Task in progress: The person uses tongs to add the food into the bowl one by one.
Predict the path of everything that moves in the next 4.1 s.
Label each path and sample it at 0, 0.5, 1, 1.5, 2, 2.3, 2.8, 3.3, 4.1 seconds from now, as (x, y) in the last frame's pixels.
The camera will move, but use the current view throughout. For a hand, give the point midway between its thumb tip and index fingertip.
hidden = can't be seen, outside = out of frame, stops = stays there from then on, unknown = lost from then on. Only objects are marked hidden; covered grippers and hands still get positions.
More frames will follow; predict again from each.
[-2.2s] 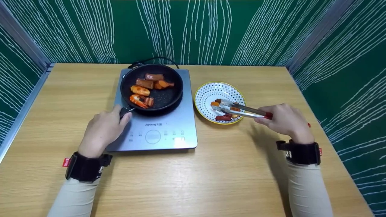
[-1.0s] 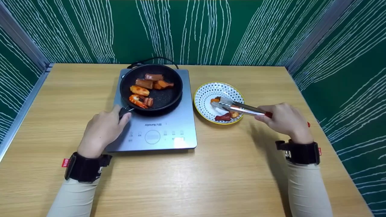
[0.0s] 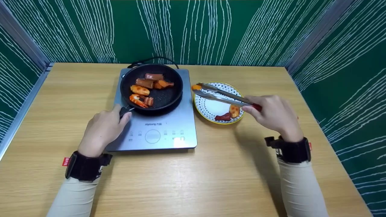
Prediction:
metal tongs with red handle: (239, 101) (214, 96) (200, 92) (194, 92) (193, 92) (193, 93) (202, 91) (235, 97) (261, 115)
small yellow-orange food chunk: (197, 87) (170, 89) (159, 90) (155, 91) stops
right hand: (249, 104) (224, 100) (210, 96) (204, 95) (201, 96) (202, 96) (211, 95) (243, 101) (269, 119)

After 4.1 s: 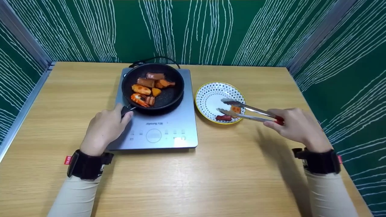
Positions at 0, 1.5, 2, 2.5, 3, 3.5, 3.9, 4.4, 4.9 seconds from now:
metal tongs with red handle: (262, 116) (264, 116) (263, 116) (262, 112) (233, 97) (208, 88) (203, 84) stops
dark red meat piece: (224, 118) (221, 112) (221, 111) (218, 104) (185, 89) (168, 89) stops
right hand: (270, 120) (272, 120) (273, 119) (271, 116) (243, 98) (221, 90) (213, 85) (213, 83) (216, 85)

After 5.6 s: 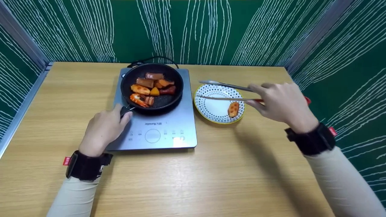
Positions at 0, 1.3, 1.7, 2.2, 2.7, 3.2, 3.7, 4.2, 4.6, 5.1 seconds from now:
metal tongs with red handle: (246, 95) (273, 109) (267, 109) (268, 111) (267, 111) (265, 111) (263, 110) (242, 97) (216, 87) (203, 83)
orange grilled chicken wing: (233, 109) (232, 107) (230, 106) (229, 105) (229, 104) (228, 104) (225, 103) (200, 90) (172, 87) (167, 91)
right hand: (255, 95) (284, 114) (274, 112) (278, 114) (276, 115) (275, 116) (273, 114) (254, 100) (229, 90) (213, 85)

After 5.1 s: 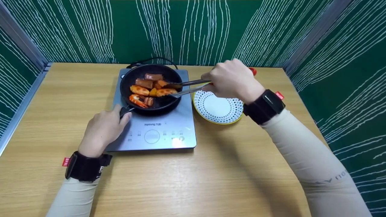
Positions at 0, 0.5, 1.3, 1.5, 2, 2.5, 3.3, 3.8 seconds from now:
metal tongs with red handle: (202, 84) (198, 84) (200, 82) (210, 82) (244, 92) (240, 102) (236, 107) (235, 108)
right hand: (212, 86) (209, 86) (212, 86) (224, 85) (254, 95) (252, 103) (246, 109) (246, 108)

